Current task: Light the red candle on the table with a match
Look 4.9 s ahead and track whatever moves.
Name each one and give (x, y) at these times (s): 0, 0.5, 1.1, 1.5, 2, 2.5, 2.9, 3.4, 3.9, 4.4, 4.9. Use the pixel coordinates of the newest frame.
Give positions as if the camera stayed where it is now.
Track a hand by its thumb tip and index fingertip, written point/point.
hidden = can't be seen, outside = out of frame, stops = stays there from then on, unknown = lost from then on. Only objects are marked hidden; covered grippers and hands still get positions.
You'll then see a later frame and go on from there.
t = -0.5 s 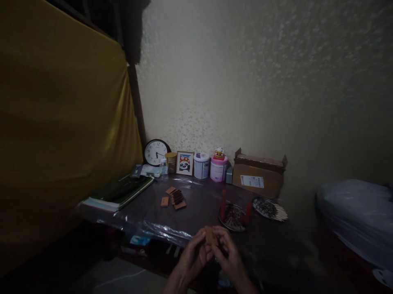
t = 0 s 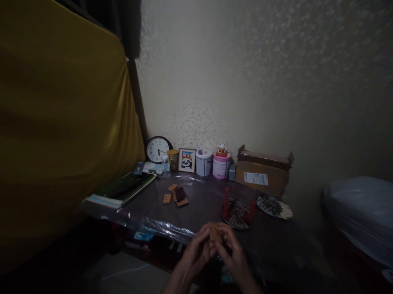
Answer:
small brown matchbox: (214, 234) (215, 233) (217, 236) (216, 239) (219, 248) (219, 247) (218, 248) (218, 249) stops
left hand: (210, 229)/(215, 225) (210, 228)/(215, 225) (213, 231)/(217, 226) (211, 233)/(217, 225) (215, 240)/(223, 238) (214, 239)/(224, 239) (214, 239)/(223, 240) (215, 239)/(224, 240) (215, 240)/(225, 244) (215, 239)/(226, 247) (216, 242)/(224, 238)
right hand: (216, 242)/(216, 233) (217, 241)/(216, 230) (219, 238)/(217, 226) (225, 236)/(222, 230) (229, 233)/(225, 239) (228, 235)/(226, 237) (229, 239)/(223, 240) (228, 241)/(223, 242) (229, 243)/(225, 247) (229, 245)/(226, 251) (231, 246)/(227, 252)

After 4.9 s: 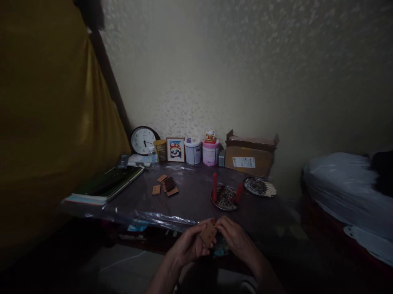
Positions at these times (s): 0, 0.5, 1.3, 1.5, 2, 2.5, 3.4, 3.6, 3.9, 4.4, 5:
small brown matchbox: (208, 234) (208, 234) (206, 223) (205, 221) (205, 218) (204, 217) (206, 217) stops
wooden match: hidden (216, 225) (219, 215) (214, 222) (213, 220) (211, 224) hidden hidden hidden hidden hidden
left hand: (205, 225)/(214, 220) (205, 224)/(213, 218) (201, 219)/(207, 209) (200, 217)/(203, 205) (199, 215)/(200, 206) (199, 215)/(200, 206) (199, 213)/(202, 207) (201, 214)/(204, 210) (202, 214)/(205, 209) (207, 219)/(208, 212) (208, 220)/(208, 213)
right hand: (220, 226)/(216, 232) (221, 225)/(216, 230) (218, 220)/(221, 223) (215, 223)/(218, 226) (214, 224)/(214, 225) (214, 227)/(214, 229) (214, 222)/(215, 226) (216, 219)/(216, 223) stops

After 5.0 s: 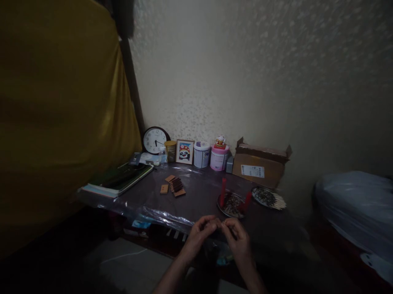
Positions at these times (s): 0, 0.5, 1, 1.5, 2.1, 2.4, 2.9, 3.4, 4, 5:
small brown matchbox: (215, 223) (215, 223) (215, 224) (215, 225) (215, 223) (215, 224) (215, 223) (214, 222) (214, 221) (209, 235)
wooden match: hidden hidden hidden hidden (233, 217) (233, 218) (231, 220) (230, 219) (230, 219) (227, 232)
left hand: (214, 225)/(215, 218) (215, 227)/(215, 220) (215, 227)/(215, 222) (216, 228)/(216, 222) (214, 225)/(214, 219) (214, 226)/(214, 219) (213, 225)/(214, 219) (213, 224)/(213, 219) (213, 222)/(213, 219) (206, 239)/(209, 233)
right hand: (222, 225)/(224, 228) (223, 225)/(224, 228) (223, 225)/(224, 228) (223, 225)/(224, 228) (230, 218)/(233, 213) (232, 217)/(233, 215) (235, 215)/(233, 217) (234, 216)/(232, 217) (234, 217)/(231, 219) (233, 233)/(231, 231)

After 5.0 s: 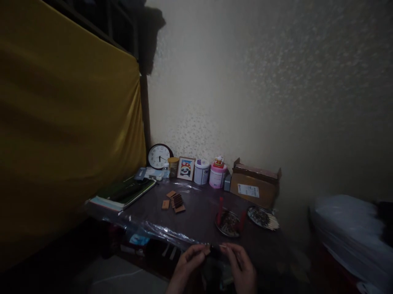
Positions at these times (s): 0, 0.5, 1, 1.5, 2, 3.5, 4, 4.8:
small brown matchbox: (206, 249) (209, 247) (210, 247) (209, 249) (210, 248) (187, 261) stops
wooden match: (222, 247) (219, 244) (220, 250) (229, 238) (226, 249) (235, 222) (233, 217) (230, 205)
left hand: (203, 252)/(206, 247) (204, 252)/(204, 243) (205, 250)/(204, 243) (205, 250)/(205, 244) (207, 249)/(206, 243) (181, 259)/(184, 254) stops
right hand: (226, 247)/(225, 247) (226, 252)/(222, 249) (226, 257)/(221, 252) (234, 244)/(231, 243) (227, 254)/(224, 251) (241, 225)/(241, 226) (240, 219)/(239, 220) (236, 209)/(236, 209)

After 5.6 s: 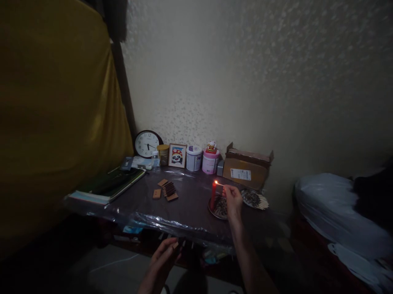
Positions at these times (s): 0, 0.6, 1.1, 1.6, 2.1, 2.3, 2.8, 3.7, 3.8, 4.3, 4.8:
wooden match: (220, 185) (219, 184) (219, 184) (219, 184) (219, 183) (220, 183) (271, 175) (225, 208) (226, 207) (239, 219) (266, 212)
right hand: (225, 186)/(226, 187) (224, 185)/(224, 186) (223, 185)/(223, 186) (223, 187)/(222, 187) (224, 186)/(223, 186) (224, 186)/(224, 185) (263, 178)/(258, 182) (229, 207)/(231, 211) (230, 207)/(231, 211) (245, 218)/(246, 223) (272, 213)/(269, 215)

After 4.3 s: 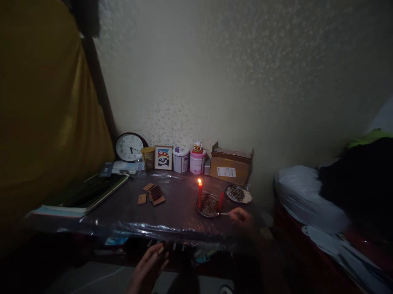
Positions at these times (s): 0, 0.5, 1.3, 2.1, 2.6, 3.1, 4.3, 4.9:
small brown matchbox: (161, 252) (163, 250) (163, 250) (163, 251) (163, 251) (163, 251) (176, 253) (179, 257)
wooden match: (224, 214) (249, 204) (245, 198) (244, 202) (244, 201) (244, 201) hidden hidden
left hand: (156, 252)/(161, 246) (159, 251)/(162, 246) (160, 249)/(162, 245) (158, 250)/(161, 246) (158, 251)/(162, 246) (158, 250)/(161, 246) (172, 261)/(173, 251) (177, 264)/(179, 253)
right hand: (230, 213)/(231, 217) (255, 205)/(252, 207) (248, 199)/(248, 202) (247, 201)/(248, 203) (245, 199)/(247, 197) (246, 199)/(247, 198) (180, 255)/(180, 249) (181, 257)/(182, 253)

